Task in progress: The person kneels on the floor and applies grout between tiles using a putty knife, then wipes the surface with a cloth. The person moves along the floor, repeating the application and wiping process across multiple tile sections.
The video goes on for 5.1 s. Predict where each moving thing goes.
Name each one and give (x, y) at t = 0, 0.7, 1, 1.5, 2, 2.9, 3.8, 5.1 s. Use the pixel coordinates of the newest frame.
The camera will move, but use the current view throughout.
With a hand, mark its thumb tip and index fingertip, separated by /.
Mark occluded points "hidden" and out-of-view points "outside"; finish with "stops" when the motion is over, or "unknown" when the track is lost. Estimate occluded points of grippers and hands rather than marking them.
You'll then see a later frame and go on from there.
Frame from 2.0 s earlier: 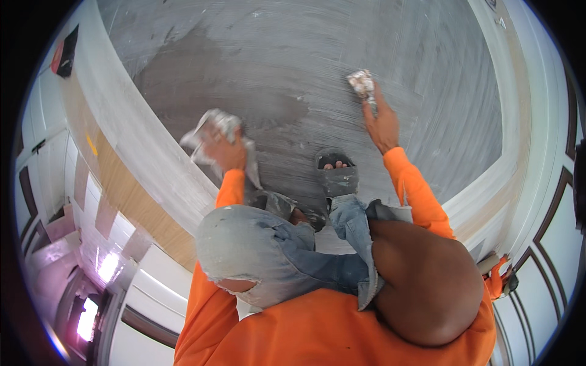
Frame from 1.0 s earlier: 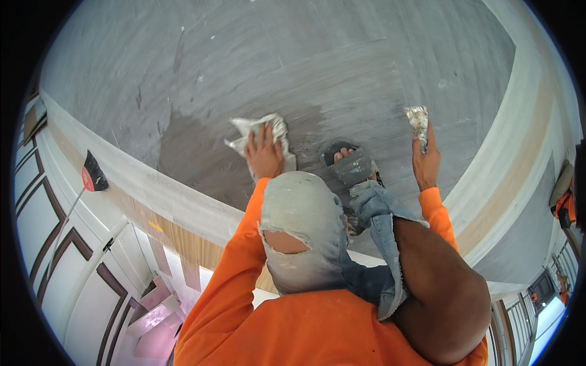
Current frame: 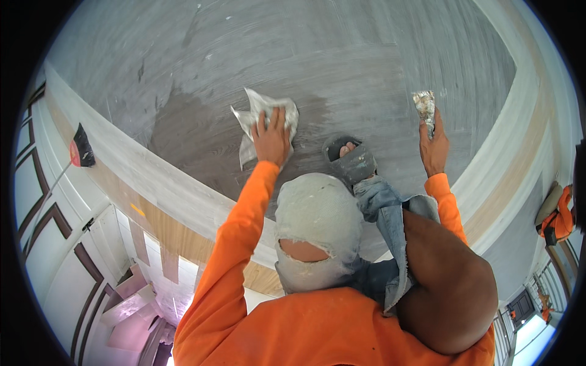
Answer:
white cloth rag: (266, 120) (267, 146) (271, 150) (265, 145) (262, 163) (262, 150) (263, 147) (268, 152)
metal putty knife: (426, 111) (446, 150) (451, 155) (444, 145) (443, 147) (443, 149) (442, 149) (443, 157)
left hand: (285, 129)/(281, 110) (283, 159)/(287, 141) (278, 165)/(287, 148) (279, 163)/(286, 146) (276, 177)/(282, 159) (275, 172)/(290, 153) (277, 170)/(289, 150) (281, 174)/(292, 156)
right hand: (424, 121)/(434, 105) (443, 159)/(454, 149) (448, 162)/(459, 153) (440, 155)/(451, 144) (439, 154)/(450, 142) (440, 158)/(452, 146) (441, 159)/(453, 148) (441, 165)/(453, 154)

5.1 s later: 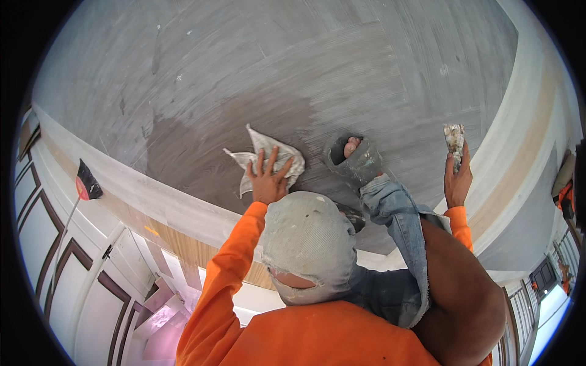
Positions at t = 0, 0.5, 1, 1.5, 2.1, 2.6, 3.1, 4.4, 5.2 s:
white cloth rag: (266, 159) (273, 160) (261, 165) (253, 167) (298, 106) (368, 89) (468, 128) (426, 147) (422, 142)
metal putty knife: (455, 145) (454, 141) (451, 140) (447, 133) (356, 81) (321, 79) (194, 83) (165, 173) (176, 144)
left hand: (283, 180)/(292, 160) (291, 177)/(296, 160) (279, 180)/(283, 161) (260, 181)/(262, 165) (262, 88)/(267, 71) (323, 58)/(350, 53) (192, 70)/(219, 33) (167, 145)/(203, 93) (209, 121)/(246, 112)
right hand: (454, 154)/(466, 140) (453, 151)/(464, 138) (448, 151)/(459, 139) (444, 144)/(456, 129) (364, 125)/(374, 74) (368, 119)/(384, 72) (464, 122)/(478, 117) (421, 160)/(420, 141) (424, 156)/(422, 136)

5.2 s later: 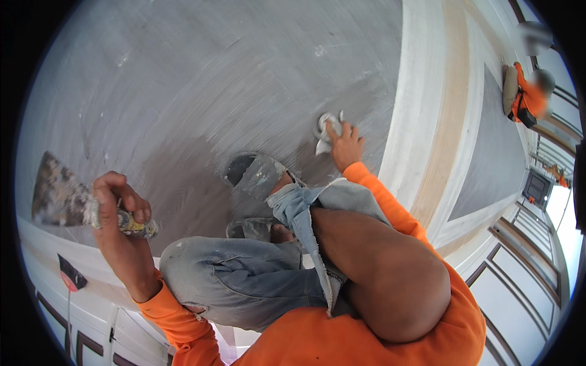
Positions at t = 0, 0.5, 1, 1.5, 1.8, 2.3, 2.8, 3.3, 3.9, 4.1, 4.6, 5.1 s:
white cloth rag: (330, 131) (342, 154) (342, 147) (343, 157) (342, 153) (357, 175) (331, 183) (340, 162) (384, 106) (367, 91) (321, 62) (325, 84)
metal putty knife: (90, 208) (155, 143) (180, 133) (182, 140) (189, 135) (176, 134) (187, 134) (177, 138) (150, 162) (159, 168) (147, 188) (135, 231)
left hand: (100, 190)/(122, 176) (160, 148)/(174, 152) (189, 148)/(195, 149) (191, 155)/(194, 152) (196, 154)/(197, 152) (187, 147)/(190, 145) (193, 149)/(196, 149) (185, 155)/(187, 155) (160, 178)/(163, 180) (172, 180)/(171, 180) (158, 199)/(159, 197) (146, 240)/(149, 236)
right hand: (337, 143)/(327, 125) (349, 162)/(344, 142) (349, 160)/(347, 140) (349, 160)/(345, 141) (345, 161)/(341, 143) (364, 179)/(368, 161) (340, 190)/(341, 172) (346, 168)/(355, 152) (379, 106)/(391, 95) (367, 89)/(382, 81) (329, 69)/(329, 50) (333, 79)/(327, 61)

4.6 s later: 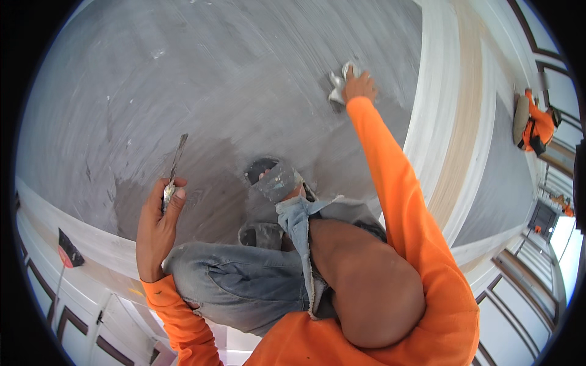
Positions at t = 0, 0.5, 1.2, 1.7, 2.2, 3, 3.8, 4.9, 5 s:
white cloth rag: (343, 82) (345, 104) (342, 111) (353, 101) (213, 153) (294, 58) (231, 144) (377, 76) (377, 75)
metal putty knife: (172, 176) (153, 215) (165, 202) (169, 202) (141, 229) hidden (147, 225) (274, 60) (279, 61)
left hand: (183, 187)/(182, 187) (163, 225)/(165, 222) (174, 215)/(174, 210) (174, 225)/(169, 212) (149, 246)/(148, 236) unknown
right hand: (350, 90)/(351, 71) (353, 100)/(349, 82) (352, 116)/(342, 96) (355, 101)/(358, 84) (224, 153)/(210, 147) (298, 60)/(290, 48) (238, 149)/(223, 148) (372, 80)/(382, 73) (370, 78)/(380, 70)

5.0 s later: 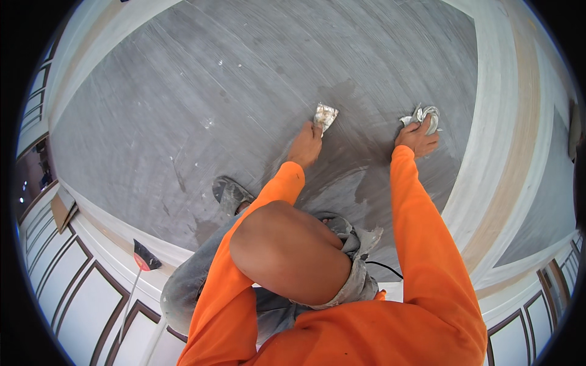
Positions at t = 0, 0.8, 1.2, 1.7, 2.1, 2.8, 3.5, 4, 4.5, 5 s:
metal putty knife: (322, 123) (321, 124) (317, 114) (309, 119) (307, 123) (306, 107) (302, 112) (302, 109) stops
left hand: (317, 129)/(313, 133) (320, 123)/(317, 132) (315, 119)/(311, 126) (302, 122)/(297, 121) (300, 125)/(296, 126) (302, 108)/(300, 118) (298, 113)/(289, 116) (300, 117)/(292, 120) (298, 115)/(288, 117) (299, 114)/(289, 116)

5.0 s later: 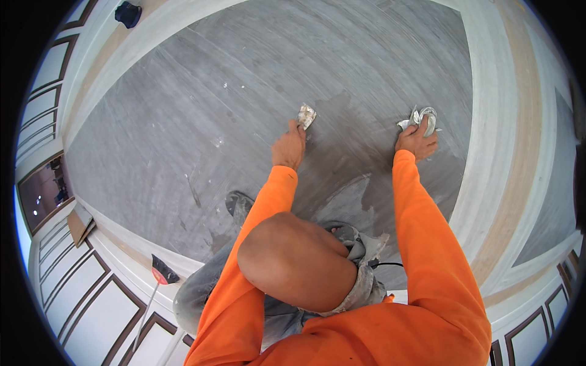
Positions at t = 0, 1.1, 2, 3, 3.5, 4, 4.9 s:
white cloth rag: (420, 120) (371, 95) (254, 113) (229, 100) (293, 176) (271, 152) (360, 96)
metal putty knife: (304, 121) (145, 295) (164, 312) (181, 314) (191, 319) (183, 302) (246, 98)
left hand: (303, 128)/(295, 131) (155, 300)/(157, 295) (169, 318)/(169, 312) (193, 316)/(186, 313) (200, 322)/(195, 318) (185, 313)/(186, 304) (249, 98)/(253, 106)
right hand: (416, 126)/(426, 115) (368, 104)/(372, 87) (257, 123)/(251, 109) (231, 104)/(227, 94) (300, 177)/(284, 177) (274, 161)/(262, 154) (367, 107)/(367, 90)

